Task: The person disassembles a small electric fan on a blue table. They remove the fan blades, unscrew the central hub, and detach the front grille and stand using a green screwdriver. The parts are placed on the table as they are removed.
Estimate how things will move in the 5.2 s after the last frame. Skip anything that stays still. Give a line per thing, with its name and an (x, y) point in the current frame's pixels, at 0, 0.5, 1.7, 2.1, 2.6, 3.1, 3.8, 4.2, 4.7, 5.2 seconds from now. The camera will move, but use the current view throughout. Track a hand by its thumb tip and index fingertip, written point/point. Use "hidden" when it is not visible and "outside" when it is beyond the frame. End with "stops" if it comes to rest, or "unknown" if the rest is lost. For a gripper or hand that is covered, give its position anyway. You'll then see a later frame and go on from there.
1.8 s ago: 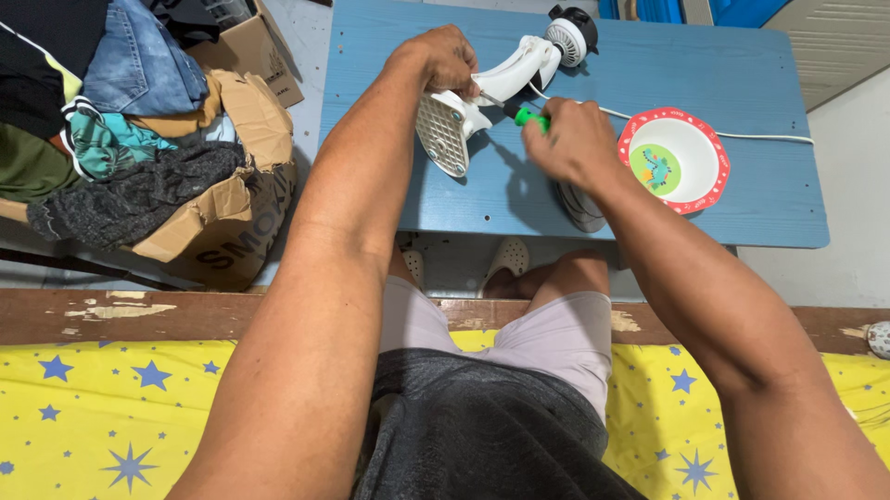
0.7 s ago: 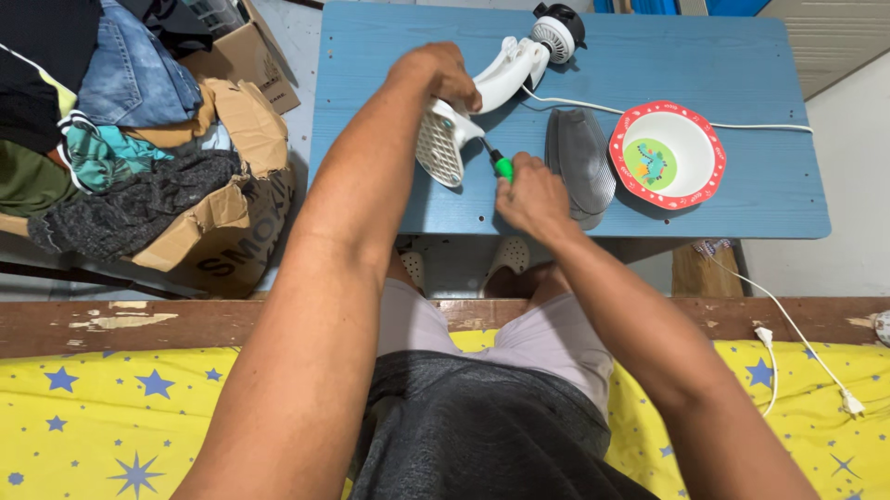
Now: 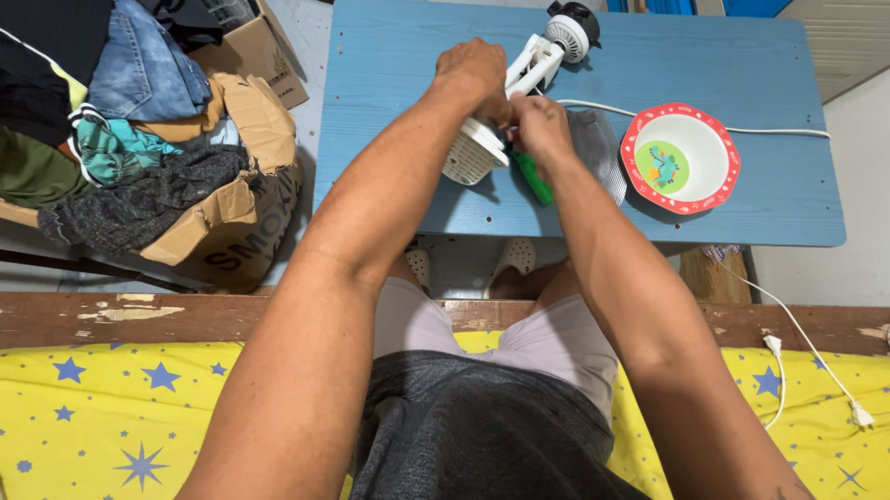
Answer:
white fan clamp base: (474, 150) (464, 145) (467, 156) (470, 160) (417, 121) (430, 99) (426, 100) (432, 95) (433, 94) (446, 116)
curved white fan stand arm: (520, 64) (520, 65) (518, 33) (538, 19) (569, 21) (561, 26) (552, 30) (547, 34) (541, 33) (516, 25)
curved white fan stand arm: (533, 78) (529, 85) (530, 89) (532, 94) (541, 87) (522, 98) (514, 113) (515, 115) (513, 112) (507, 102)
left hand: (500, 123)/(491, 80) (503, 99)/(495, 107) (514, 82)/(493, 82) (532, 62)/(514, 40) (538, 58)/(541, 19) (544, 81)/(528, 65) (544, 92)/(540, 59) (542, 89)/(542, 62) (541, 83)/(540, 56) (526, 68)/(525, 29)
right hand: (515, 95)/(508, 106) (514, 89)/(500, 99) (521, 93)/(509, 115) (518, 97)/(509, 116) (513, 103)/(506, 106) (506, 104)/(500, 112) (576, 72)/(565, 73) (573, 56)/(561, 59) (556, 52)/(561, 41) (530, 131)/(537, 122)

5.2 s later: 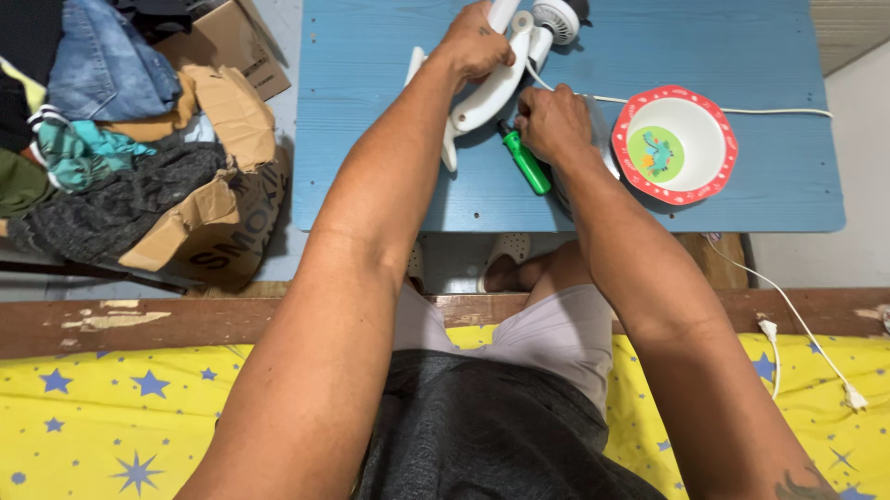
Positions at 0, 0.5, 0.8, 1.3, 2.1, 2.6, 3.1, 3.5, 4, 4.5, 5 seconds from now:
white fan clamp base: (434, 108) (451, 136) (454, 127) (437, 115) (437, 109) (452, 113) stops
curved white fan stand arm: (502, 12) (503, 14) (496, 22) (437, 18) (432, 18) (496, 32) (513, 59) (515, 57) (516, 48) (517, 37) (501, 9)
curved white fan stand arm: (495, 92) (496, 94) (514, 78) (513, 66) (513, 62) (504, 66) (527, 30) (521, 26) (524, 21) (524, 12) (527, 45)
left hand: (513, 57)/(512, 16) (511, 53)/(504, 21) (461, 66)/(462, 18) (434, 56)/(421, 19) (434, 48)/(422, 16) (457, 64)/(465, 24) (474, 84)/(477, 48) (474, 100)/(480, 47) (478, 88)/(478, 42) (478, 82)/(476, 42) (479, 52)/(471, 15)
right hand: (520, 121)/(526, 112) (491, 85)/(492, 84) (505, 76)/(503, 75) (492, 83)/(498, 73) (482, 84)/(483, 83) (482, 79)/(481, 75) (489, 78)/(481, 81) (490, 89)/(480, 80) (493, 79)/(481, 75) (498, 71)/(489, 66) (496, 67)/(501, 66)

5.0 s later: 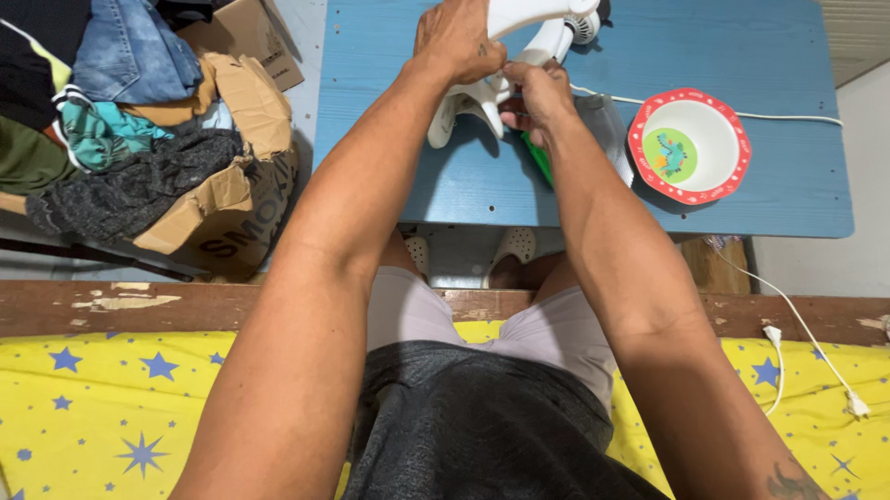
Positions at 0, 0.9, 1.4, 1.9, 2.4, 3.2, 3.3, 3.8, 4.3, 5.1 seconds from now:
white fan clamp base: (466, 108) (403, 83) (390, 86) (378, 74) stops
curved white fan stand arm: (517, 10) outside outside (480, 8) (450, 29) (469, 86) (462, 89) (494, 34) (473, 42) (470, 53)
curved white fan stand arm: (542, 47) outside outside (504, 67) (489, 64) (479, 9) (472, 12) (458, 46) (451, 43) (443, 54)
left hand: (494, 53)/(487, 15) (386, 22)/outside (349, 21)/(317, 14) (499, 48)/(485, 54) (465, 78)/(415, 67) (451, 93)/(416, 64) (447, 97)/(416, 76) (453, 92)/(440, 76) (444, 89)/(445, 86) (449, 138)/(454, 130)
right hand: (510, 69)/(515, 67) (437, 29)/(451, 18) (407, 10)/outside (484, 97)/(498, 80) (469, 106)/(489, 89) (465, 18)/(467, 33) (466, 29)/(468, 40) (456, 61)/(469, 63) (454, 80)/(469, 62) (492, 137)/(489, 123)

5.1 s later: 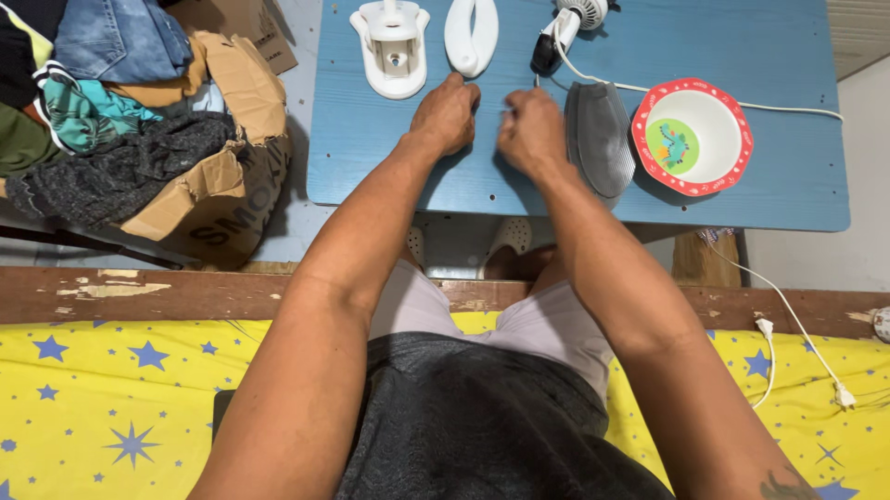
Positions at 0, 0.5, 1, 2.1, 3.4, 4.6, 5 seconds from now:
red-rimmed dinosaur bowl: (693, 136) (693, 136) (693, 136) (706, 138) (728, 124) stops
long metal bolt: hidden (499, 77) (499, 77) (499, 77) (499, 77) (617, 76) hidden
left hand: (466, 118)/(472, 110) (460, 118)/(462, 109) (478, 109)/(475, 108) (596, 126)/(589, 106) (472, 90)/(471, 95) (606, 70)/(600, 70) (718, 137)/(715, 132)
right hand: (510, 117)/(508, 103) (564, 121)/(558, 109) (509, 108)/(513, 105) (610, 122)/(637, 95) (519, 121)/(515, 116) (615, 81)/(632, 72) (739, 149)/(749, 140)

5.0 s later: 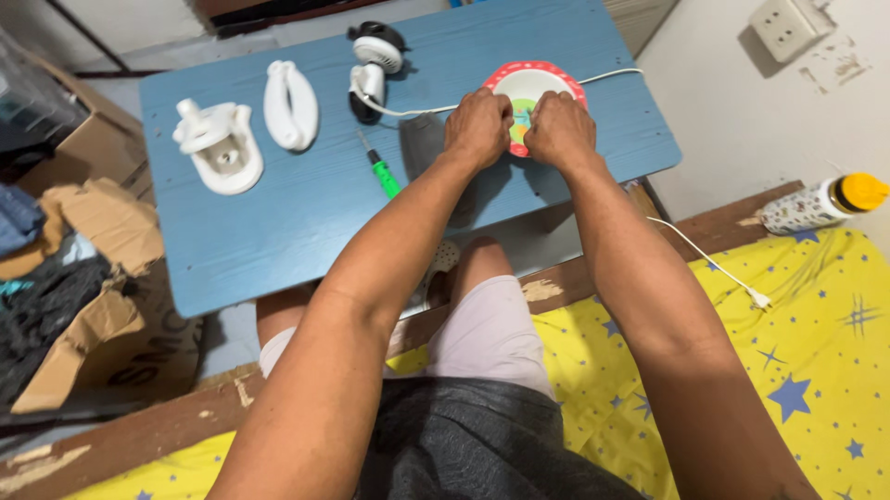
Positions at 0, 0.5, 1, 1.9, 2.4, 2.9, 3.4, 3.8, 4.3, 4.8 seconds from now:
black and white fan motor with cord: (377, 51) (377, 51) (377, 51) (380, 54) (378, 48) (372, 47) (370, 48) (378, 48) (350, 8) outside
red-rimmed dinosaur bowl: (534, 106) (534, 106) (534, 106) (534, 106) (534, 106) (534, 106) (533, 102) (509, 80) (505, 84) (472, 90)
left hand: (509, 122)/(506, 119) (524, 147)/(524, 134) (491, 122)/(490, 118) (393, 95)/(349, 91) (387, 103)/(353, 97) (385, 73)/(349, 55) (420, 88)/(417, 66) (387, 90)/(342, 74) (378, 44)/(358, 51) outside
right hand: (535, 125)/(540, 115) (544, 149)/(554, 135) (512, 115)/(518, 113) (409, 138)/(419, 108) (404, 174)/(427, 103) (410, 149)/(436, 108) (480, 127)/(499, 80) (473, 121)/(473, 94) (481, 130)/(473, 109) (470, 141)/(447, 116)

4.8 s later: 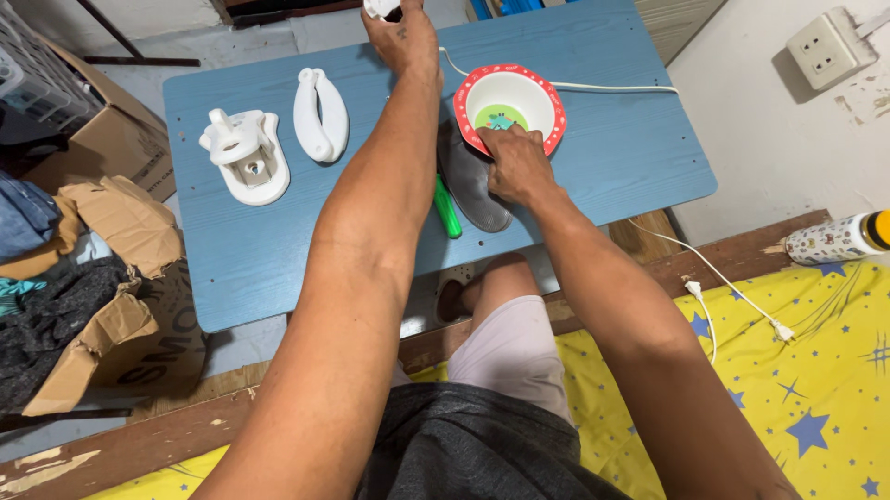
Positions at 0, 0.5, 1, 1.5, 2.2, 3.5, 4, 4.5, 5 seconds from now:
black and white fan motor with cord: (382, 6) (411, 4) (413, 33) (377, 58) (378, 118) (368, 103) (364, 94) (362, 85) (367, 84)
red-rimmed dinosaur bowl: (509, 111) (501, 108) (490, 87) stops
translucent gray fan blade: (471, 178) (471, 178) (471, 178) (471, 178) (471, 178) (471, 178) (448, 176) (433, 146) (431, 146)
left hand: outside outside (445, 61)/(416, 44) (418, 109)/(376, 69) (392, 193)/(347, 132) (358, 101)/(349, 90) (360, 98)/(355, 93) (363, 85)/(354, 83) (367, 82)/(355, 81)
right hand: (502, 165)/(481, 136) (500, 166)/(476, 140) (485, 133)/(501, 99) (446, 183)/(457, 176) (358, 171)/(374, 102) (436, 199)/(473, 161) (438, 194)/(474, 161) (448, 182)/(447, 102) (437, 180)/(441, 103)

